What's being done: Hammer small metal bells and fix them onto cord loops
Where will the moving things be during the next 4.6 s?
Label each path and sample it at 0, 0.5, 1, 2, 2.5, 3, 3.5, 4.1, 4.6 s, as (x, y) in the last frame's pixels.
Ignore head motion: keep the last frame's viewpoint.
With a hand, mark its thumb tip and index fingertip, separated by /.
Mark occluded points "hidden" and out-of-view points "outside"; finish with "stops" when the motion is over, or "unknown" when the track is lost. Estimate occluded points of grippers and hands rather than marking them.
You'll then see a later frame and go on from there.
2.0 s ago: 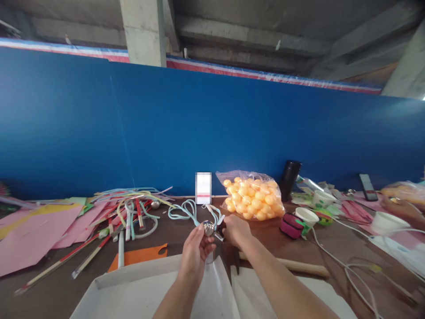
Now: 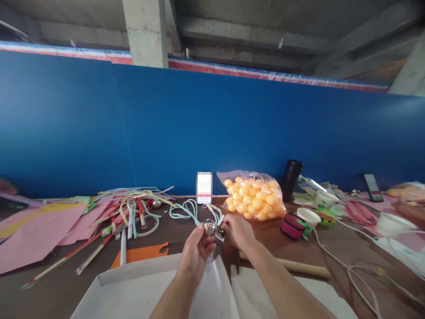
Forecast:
round silver bell: (209, 228) (210, 228) (212, 229) (219, 233) stops
left hand: (204, 227)/(207, 226) (205, 227)/(209, 227) (207, 228)/(210, 227) (215, 231)/(220, 225) stops
right hand: (225, 224)/(224, 228) (226, 225)/(227, 227) (228, 230)/(230, 233) (228, 233)/(226, 235) (228, 233)/(229, 238) (228, 233)/(230, 238) (228, 234)/(230, 237) (228, 234)/(231, 235) (228, 233)/(229, 238)

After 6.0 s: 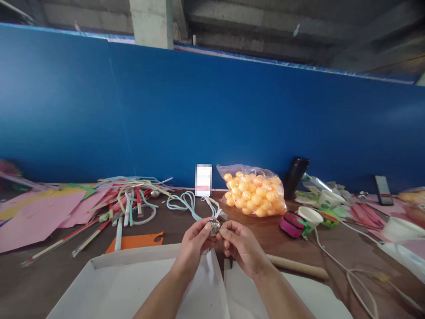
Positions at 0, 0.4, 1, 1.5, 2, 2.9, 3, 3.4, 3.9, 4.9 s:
round silver bell: (215, 227) (215, 227) (215, 226) (214, 228) (213, 225) (208, 222) (208, 221) stops
wooden-handled hammer: (274, 261) (274, 261) (274, 261) (274, 261) (274, 261) (254, 239) (249, 241) (248, 241) (248, 242) (248, 249)
left hand: (210, 224)/(216, 221) (211, 224)/(217, 221) (211, 225)/(216, 220) (213, 227)/(216, 221) (207, 223)/(213, 220) (203, 222)/(206, 221) (204, 223)/(206, 220) (203, 222)/(205, 219) (202, 222)/(205, 219) (203, 221)/(203, 215)
right hand: (222, 228)/(224, 233) (222, 228)/(223, 234) (222, 228)/(223, 233) (222, 228)/(225, 233) (239, 237)/(238, 231) (243, 234)/(236, 226) (239, 236)/(230, 226) (236, 235)/(228, 224) (235, 236)/(228, 227) (235, 238)/(227, 232)

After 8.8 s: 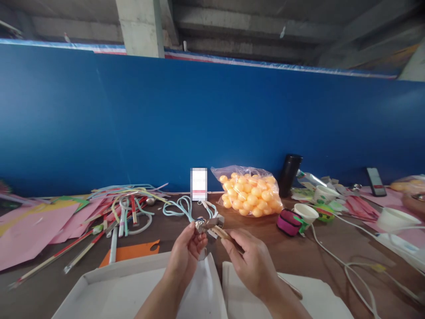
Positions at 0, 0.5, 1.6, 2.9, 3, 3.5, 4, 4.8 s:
left hand: (195, 227)/(199, 222) (195, 227)/(197, 224) (197, 226)/(198, 223) (199, 225)/(199, 218) (199, 226)/(198, 218) (198, 226)/(197, 217) (200, 227)/(199, 216) (207, 231)/(203, 218)

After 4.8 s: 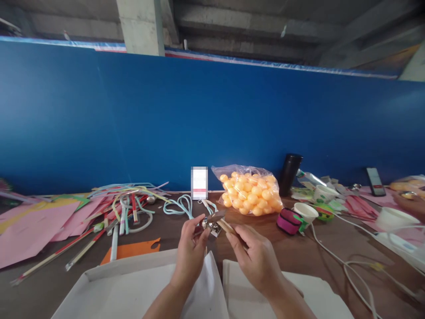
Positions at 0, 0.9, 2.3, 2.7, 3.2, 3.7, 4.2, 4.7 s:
left hand: (207, 229)/(204, 216) (206, 230)/(198, 214) (195, 222)/(198, 221) (193, 225)/(197, 222) (195, 225)/(198, 215) (194, 223)/(198, 214) (196, 224)/(202, 216) (196, 225)/(202, 217)

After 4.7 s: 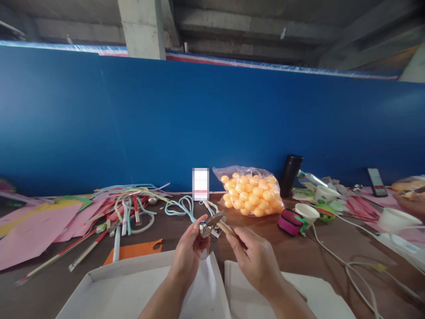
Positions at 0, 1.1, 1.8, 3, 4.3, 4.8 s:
right hand: (233, 236)/(229, 231) (231, 240)/(225, 232) (231, 241)/(225, 230) (229, 244)/(222, 233) (229, 241)/(223, 232) (238, 231)/(237, 222)

